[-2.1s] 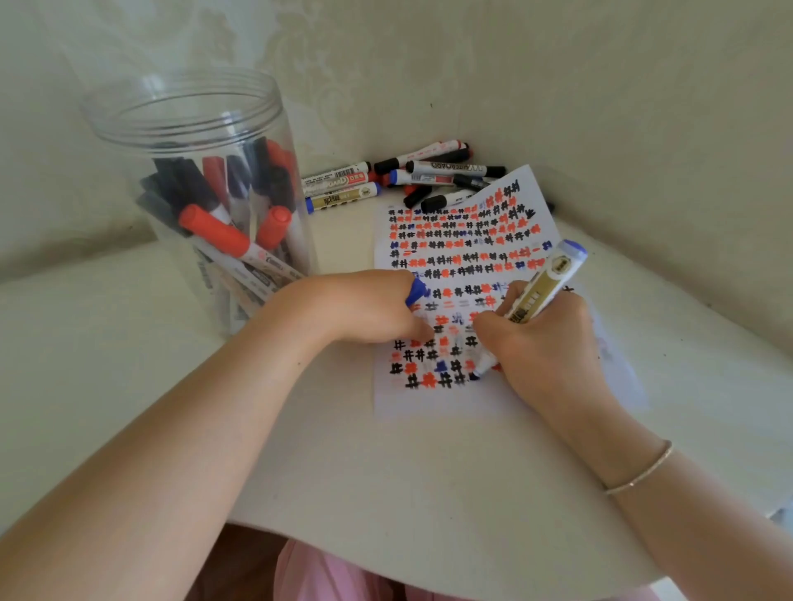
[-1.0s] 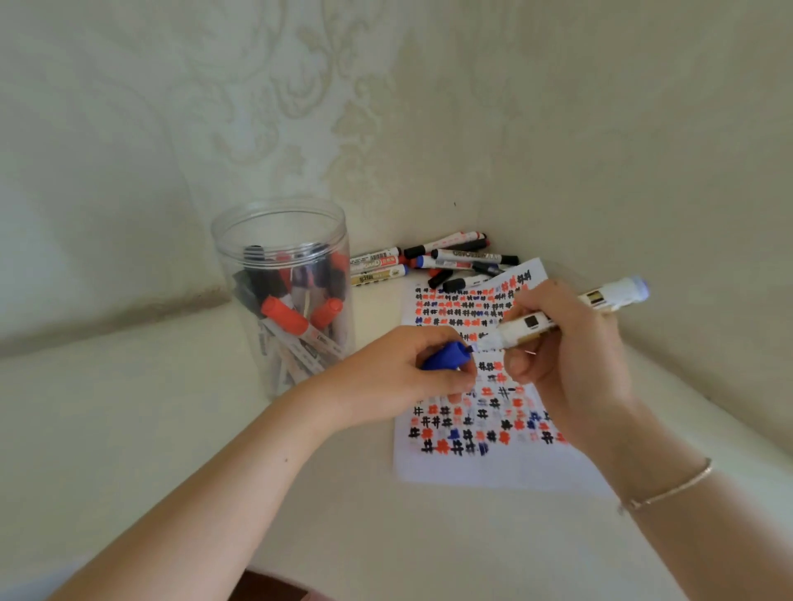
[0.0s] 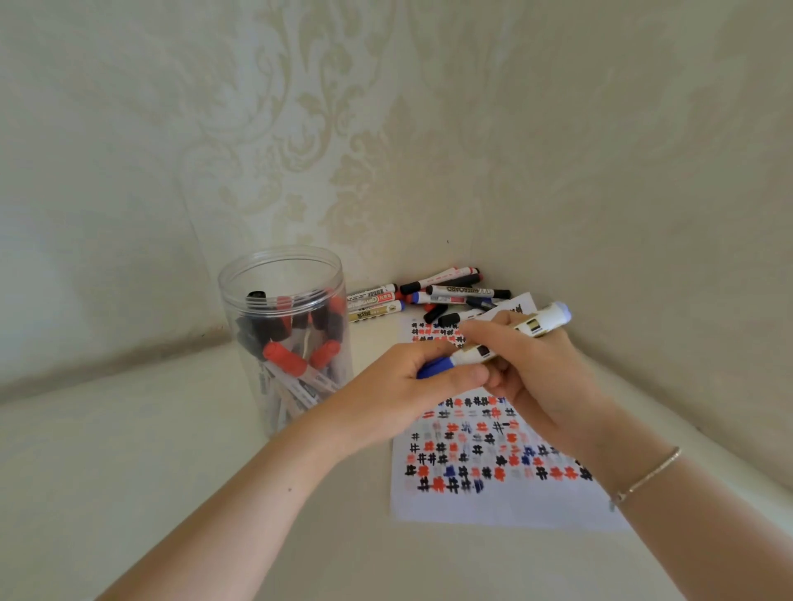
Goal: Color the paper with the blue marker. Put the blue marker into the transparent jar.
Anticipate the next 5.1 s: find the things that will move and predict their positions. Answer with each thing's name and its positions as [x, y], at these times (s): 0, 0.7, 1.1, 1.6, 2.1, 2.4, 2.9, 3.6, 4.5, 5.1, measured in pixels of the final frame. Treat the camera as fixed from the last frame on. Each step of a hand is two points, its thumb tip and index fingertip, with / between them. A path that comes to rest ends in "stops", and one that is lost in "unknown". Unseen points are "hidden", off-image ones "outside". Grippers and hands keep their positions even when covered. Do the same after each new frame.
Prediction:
blue marker with gold label and pale end: [496, 342] [469, 336] [466, 330] [253, 135] [297, 270] [307, 293] [302, 319] [295, 358] stops
blue marker with gold label and blue end: [373, 312] [373, 312] [373, 312] [373, 312] [378, 306] [382, 302] [430, 264] [487, 268] [539, 423] [542, 422]
left hand: [488, 367]/[475, 379] [485, 350]/[473, 346] [492, 321]/[460, 300] [233, 50]/[210, 30] [320, 231]/[306, 231] [334, 249]/[330, 262] [399, 252]/[399, 217] [479, 295]/[490, 338] [459, 396]/[426, 420] [460, 398]/[428, 419]
right hand: [461, 327]/[477, 345] [474, 294]/[483, 311] [453, 313]/[465, 312] [386, 290]/[374, 282] [378, 314]/[365, 303] [377, 311]/[376, 302] [423, 265]/[407, 254] [429, 282]/[464, 303] [475, 422]/[500, 440] [506, 431]/[523, 447]

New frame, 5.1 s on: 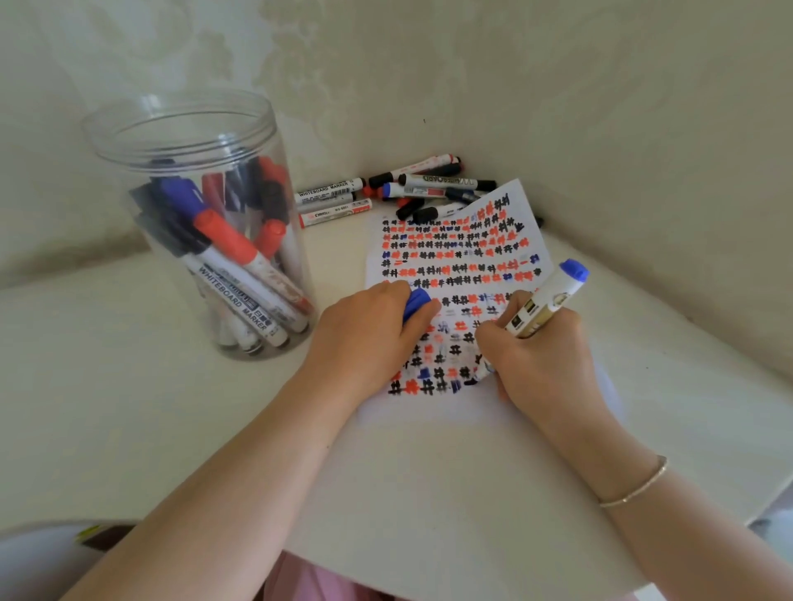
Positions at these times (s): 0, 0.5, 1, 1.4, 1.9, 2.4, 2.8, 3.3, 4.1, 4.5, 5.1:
blue marker with gold label and blue end: [530, 317] [535, 315] [533, 317] [570, 280] [492, 279] [465, 175] outside outside [188, 118] hidden hidden
red marker with white barrel: [336, 213] [336, 213] [336, 213] [336, 213] [336, 213] [336, 213] [336, 213] [336, 213] [330, 165] [326, 134] [505, 143]
left hand: [438, 297]/[402, 322] [438, 296]/[402, 322] [439, 297]/[402, 320] [432, 300]/[419, 313] [442, 308]/[451, 303] [420, 154]/[422, 230] outside/[376, 89] outside [248, 118]/[173, 60] [247, 42]/[208, 122] [485, 194]/[467, 216]
right hand: [489, 330]/[507, 345] [490, 331]/[507, 343] [487, 332]/[505, 344] [487, 277]/[512, 289] [452, 253]/[436, 281] [490, 136]/[511, 175] outside/[492, 11] [309, 5]/[320, 57] [350, 214]/[330, 204] [313, 155]/[305, 144] [475, 116]/[499, 125]

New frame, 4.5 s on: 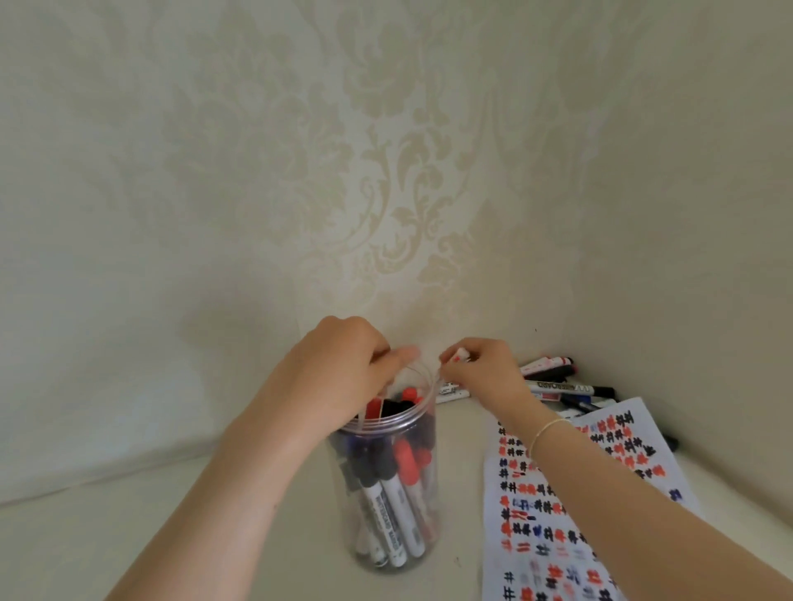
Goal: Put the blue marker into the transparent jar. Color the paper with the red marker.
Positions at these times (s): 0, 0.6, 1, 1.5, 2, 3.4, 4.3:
red marker with white barrel: [456, 361] [621, 418] [664, 511] [753, 526] [703, 593] [706, 588] [671, 530]
left hand: [421, 341]/[386, 382] [608, 460]/[590, 468] [649, 552]/outside [601, 584]/[553, 588] [585, 564]/[535, 567] [582, 562]/[535, 562] [568, 545]/[577, 561]
right hand: [444, 373]/[439, 366] [591, 384]/[615, 400] [585, 509]/[617, 534] [665, 508]/[702, 527] [629, 590]/outside [632, 593]/outside [599, 494]/[614, 518]

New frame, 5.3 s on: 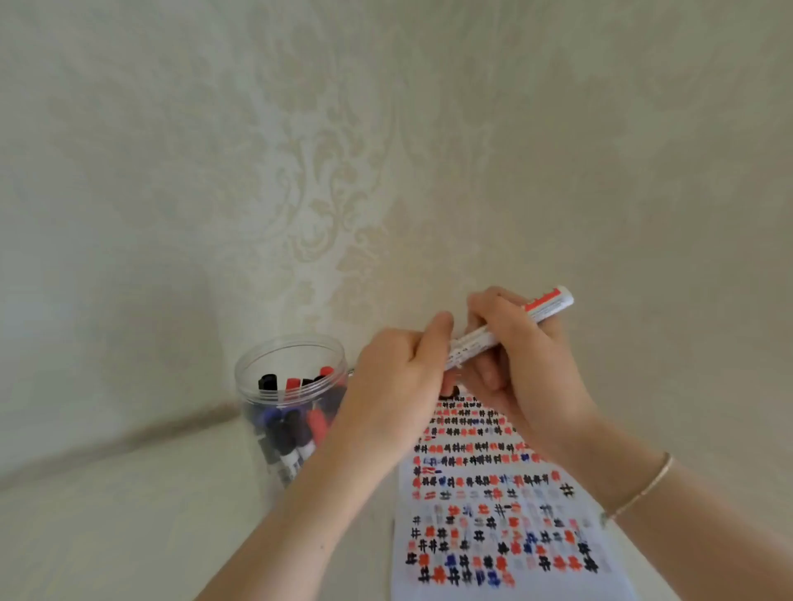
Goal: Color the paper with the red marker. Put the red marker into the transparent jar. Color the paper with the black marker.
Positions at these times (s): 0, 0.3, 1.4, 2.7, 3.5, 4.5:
red marker with white barrel: [496, 333] [327, 261] [319, 383] hidden hidden hidden
black marker with mostly plain white barrel: [365, 383] [365, 383] hidden [417, 390] [512, 396] [556, 499]
left hand: [456, 308]/[458, 383] [348, 233]/[324, 246] [339, 364]/[332, 367] [402, 424]/[413, 342] [500, 436]/[478, 486] [471, 528]/[437, 517]
right hand: [468, 303]/[487, 345] [410, 294]/[411, 327] [377, 395]/[366, 383] [422, 397]/[417, 389] [467, 398]/[498, 418] [517, 508]/[542, 524]

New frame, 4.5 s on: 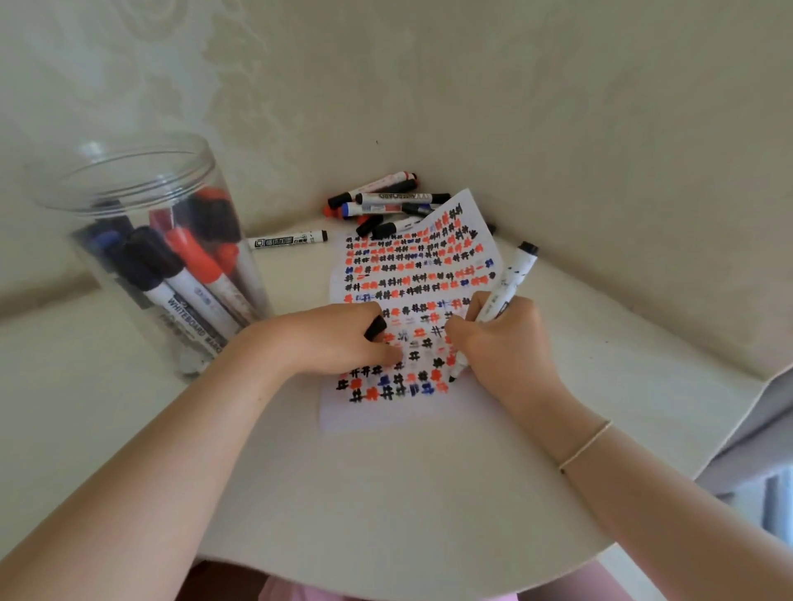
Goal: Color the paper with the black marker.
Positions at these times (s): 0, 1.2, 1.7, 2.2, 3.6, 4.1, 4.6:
black marker with mostly plain white barrel: [496, 307] [493, 306] [484, 312] [525, 250] [303, 127] outside [127, 202]
black whiteboard marker with bold print: [286, 239] [286, 239] [286, 239] [286, 239] [286, 239] [286, 239] [280, 224]
left hand: [408, 351]/[372, 346] [410, 352]/[373, 346] [409, 352]/[372, 348] [419, 331]/[425, 323] [231, 10]/[228, 146] outside [167, 157]/[125, 147]
right hand: [455, 325]/[480, 333] [454, 327]/[475, 334] [455, 327]/[478, 339] [472, 227]/[478, 254] [340, 136]/[340, 155] [308, 223]/[304, 191] [281, 236]/[273, 229]

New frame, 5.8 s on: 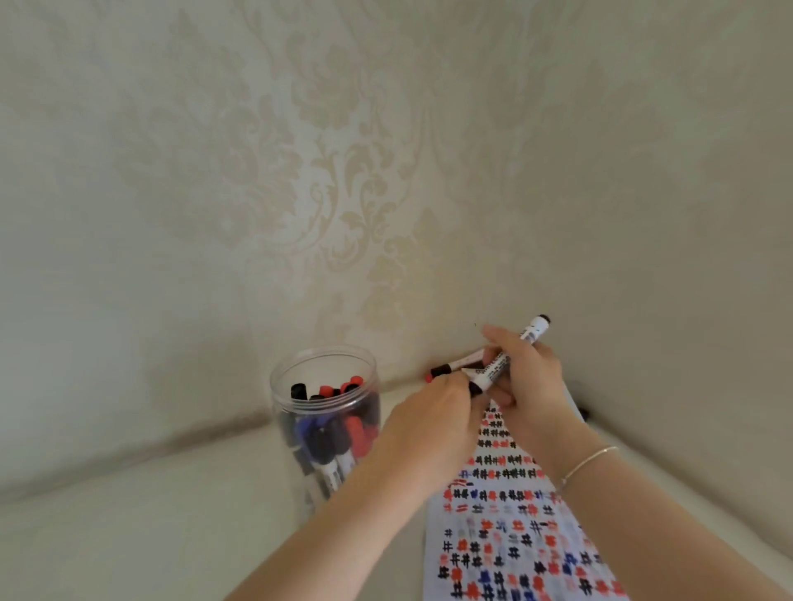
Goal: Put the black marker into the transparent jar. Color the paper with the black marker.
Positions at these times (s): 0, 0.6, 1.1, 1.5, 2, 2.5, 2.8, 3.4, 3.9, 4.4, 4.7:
black whiteboard marker with bold print: [508, 357] [591, 387] [635, 546] [625, 541] [629, 538] [630, 540] [640, 531] [592, 463] [566, 453] [514, 432] [466, 403]
left hand: [490, 389]/[477, 381] [501, 442]/[481, 458] [512, 535]/[465, 513] [509, 536]/[460, 514] [510, 536]/[463, 515] [510, 538]/[463, 515] [510, 521]/[465, 510] [537, 496]/[537, 490] [543, 448]/[545, 473] [489, 378]/[450, 441] [450, 343]/[429, 375]
right hand: [482, 329]/[492, 345] [532, 385]/[545, 400] [577, 538]/[606, 560] [578, 541]/[605, 564] [582, 543]/[601, 561] [578, 538]/[596, 554] [568, 524]/[592, 542] [535, 435]/[542, 452] [504, 418]/[531, 451] [511, 418]/[538, 431] [467, 388]/[482, 403]

